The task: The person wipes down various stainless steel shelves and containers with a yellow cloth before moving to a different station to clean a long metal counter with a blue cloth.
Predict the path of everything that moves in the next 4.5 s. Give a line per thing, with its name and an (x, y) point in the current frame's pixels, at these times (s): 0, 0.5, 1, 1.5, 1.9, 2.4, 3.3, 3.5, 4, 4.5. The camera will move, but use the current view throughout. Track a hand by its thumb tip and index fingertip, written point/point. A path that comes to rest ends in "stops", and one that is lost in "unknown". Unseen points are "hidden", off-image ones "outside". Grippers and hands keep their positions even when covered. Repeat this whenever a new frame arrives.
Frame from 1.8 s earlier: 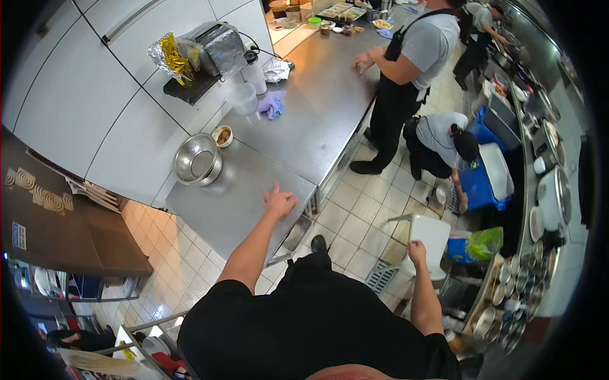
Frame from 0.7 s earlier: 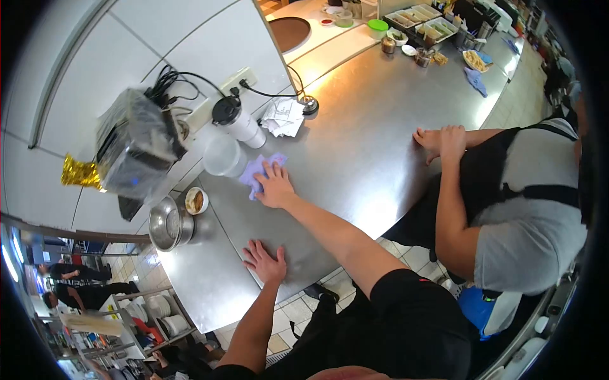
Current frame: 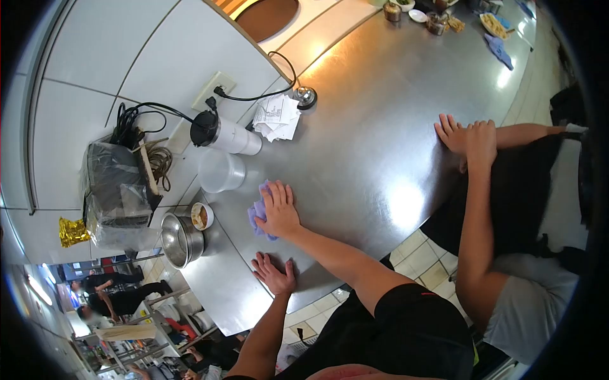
lavender-blue cleaning cloth: (265, 210) (264, 211) (292, 247) (325, 232) (321, 194) (306, 262) (248, 282) (231, 261) (224, 253) (235, 313)
right hand: (260, 214)/(263, 195) (264, 215)/(259, 210) (289, 267)/(292, 244) (306, 250)/(300, 228) (305, 209)/(302, 196) (301, 282)/(287, 267) (257, 301)/(242, 296) (237, 280)/(222, 273) (226, 272)/(212, 263) (219, 310)/(221, 298)

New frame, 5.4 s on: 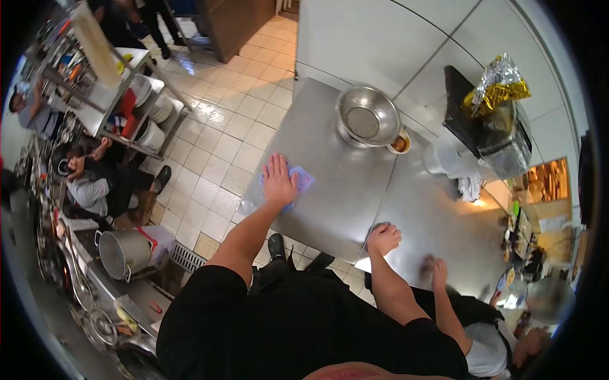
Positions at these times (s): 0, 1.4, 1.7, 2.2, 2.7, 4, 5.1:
lavender-blue cleaning cloth: (288, 183) (296, 139) (271, 192) (323, 242) (313, 211) (355, 200) (391, 243)
left hand: (295, 173)/(280, 155) (298, 133)/(291, 117) (278, 183)/(266, 166) (325, 240)/(329, 222) (318, 202)/(314, 182) (364, 195)/(356, 177) (397, 235)/(397, 216)
right hand: (385, 225)/(388, 229) (385, 225)/(388, 229) (385, 226)/(388, 227) (383, 241)/(384, 243) (404, 261)/(405, 264) (404, 261)/(406, 263) (439, 257)/(440, 258)

